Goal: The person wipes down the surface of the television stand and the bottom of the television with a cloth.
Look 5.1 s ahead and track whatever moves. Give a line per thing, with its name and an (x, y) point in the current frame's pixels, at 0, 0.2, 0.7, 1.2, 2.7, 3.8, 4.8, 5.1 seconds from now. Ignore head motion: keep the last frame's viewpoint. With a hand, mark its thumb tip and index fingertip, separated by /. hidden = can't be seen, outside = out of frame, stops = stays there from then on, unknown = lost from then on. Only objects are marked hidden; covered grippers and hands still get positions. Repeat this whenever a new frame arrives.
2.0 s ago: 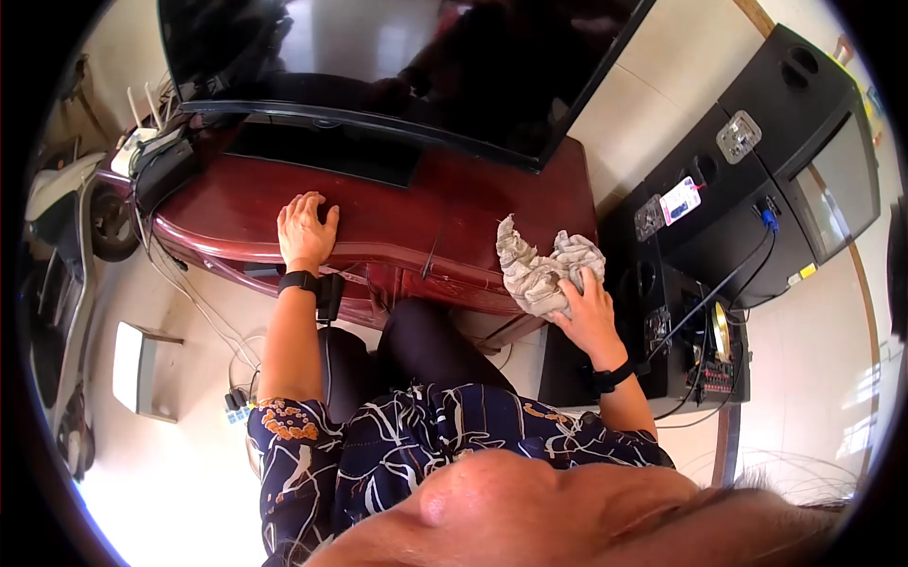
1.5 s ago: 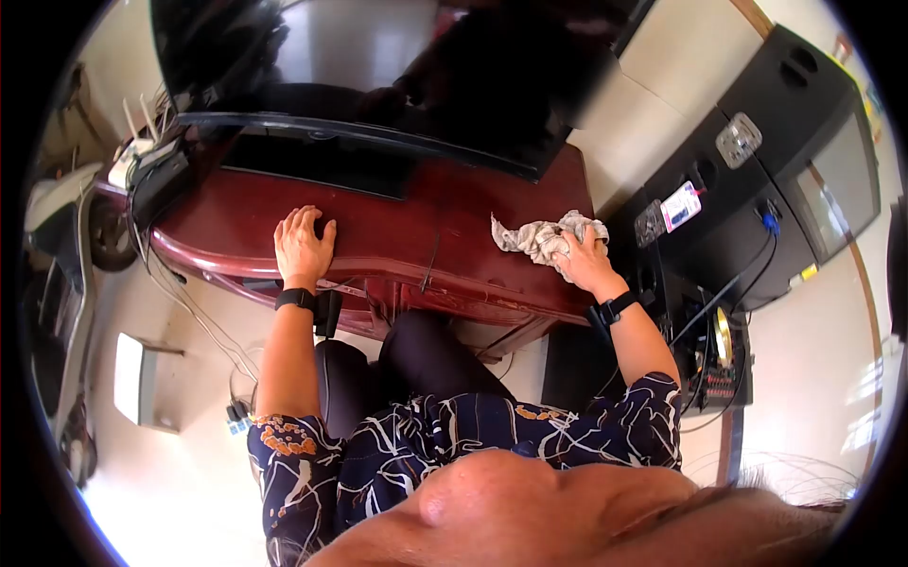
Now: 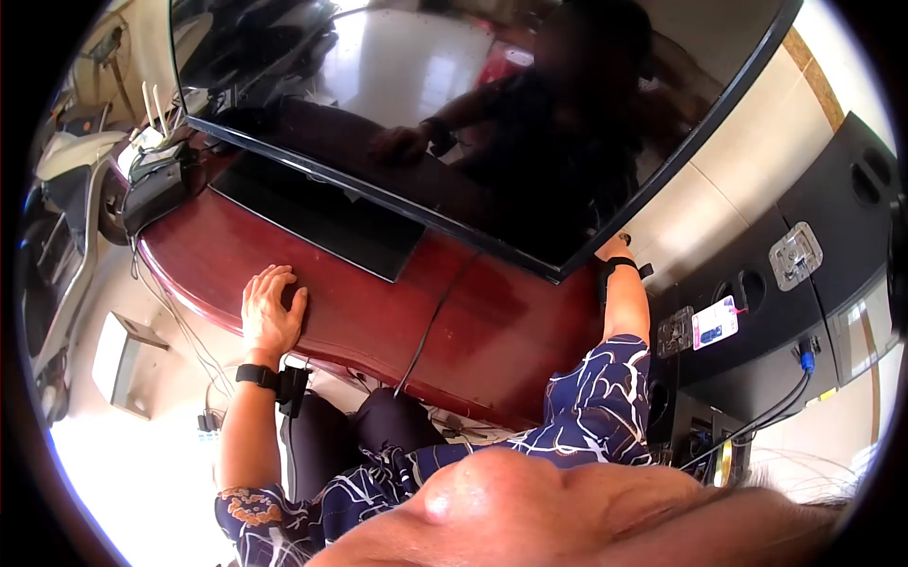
beige checked cleaning cloth: hidden (594, 256) (601, 324) (542, 369) (470, 263) (553, 309) (593, 270) (603, 260)
right hand: (583, 230)/(594, 217) (584, 242)/(600, 229) (595, 348)/(616, 326) (514, 409)/(539, 371) (448, 286)/(468, 258) (557, 325)/(570, 294) (585, 241)/(597, 224) (593, 262)/(614, 250)

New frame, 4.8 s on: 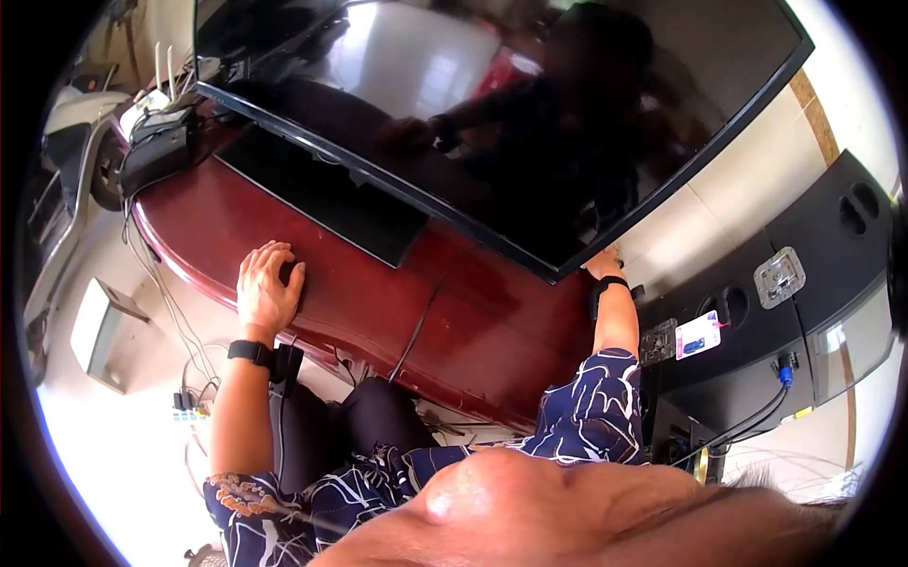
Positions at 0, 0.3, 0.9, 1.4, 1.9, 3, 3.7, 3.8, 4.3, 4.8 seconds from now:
beige checked cleaning cloth: (585, 276) (594, 268) (581, 358) (536, 373) (498, 324) (363, 327) (364, 320) (363, 318) (308, 263) (223, 197)
left hand: (297, 262)/(288, 254) (297, 263)/(287, 254) (298, 262)/(287, 252) (300, 263)/(289, 253) (301, 261)/(292, 253) (298, 255)/(289, 248) (409, 340)/(417, 295) (404, 339)/(412, 294) (301, 253)/(303, 227) (198, 189)/(197, 174)
right hand: (576, 249)/(589, 234) (585, 269)/(605, 260) (571, 383)/(597, 361) (508, 407)/(538, 374) (477, 355)/(497, 324) (432, 387)/(447, 351) (513, 407)/(537, 386) stops

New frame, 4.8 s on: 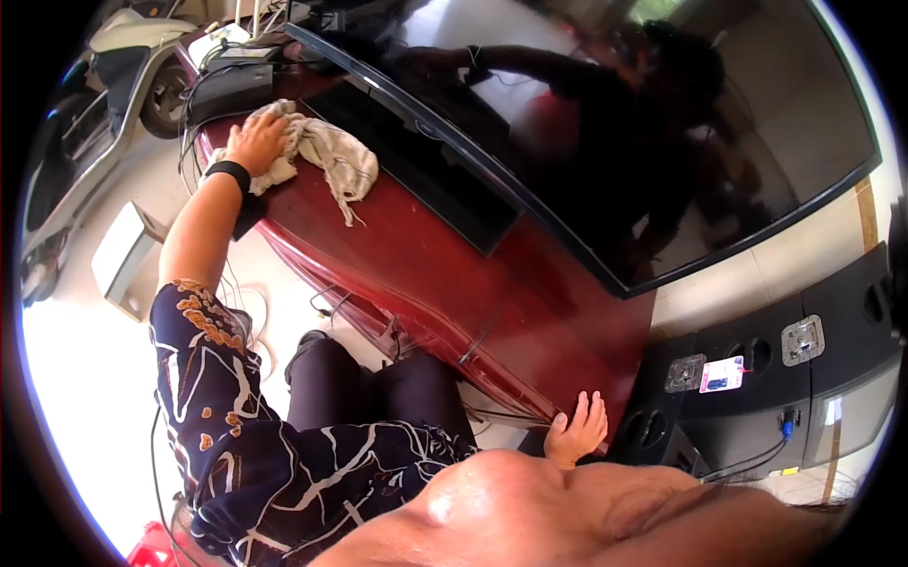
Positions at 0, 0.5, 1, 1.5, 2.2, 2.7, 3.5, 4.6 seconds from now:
beige checked cleaning cloth: (305, 149) (301, 141) (363, 208) (419, 284) (309, 217) (260, 177) (303, 210) (521, 312)
left hand: (282, 135)/(283, 119) (292, 131)/(284, 114) (390, 223)/(385, 179) (448, 309)/(463, 270) (273, 208)/(278, 184) (220, 159)/(219, 142) (296, 226)/(290, 196) (533, 316)/(556, 295)

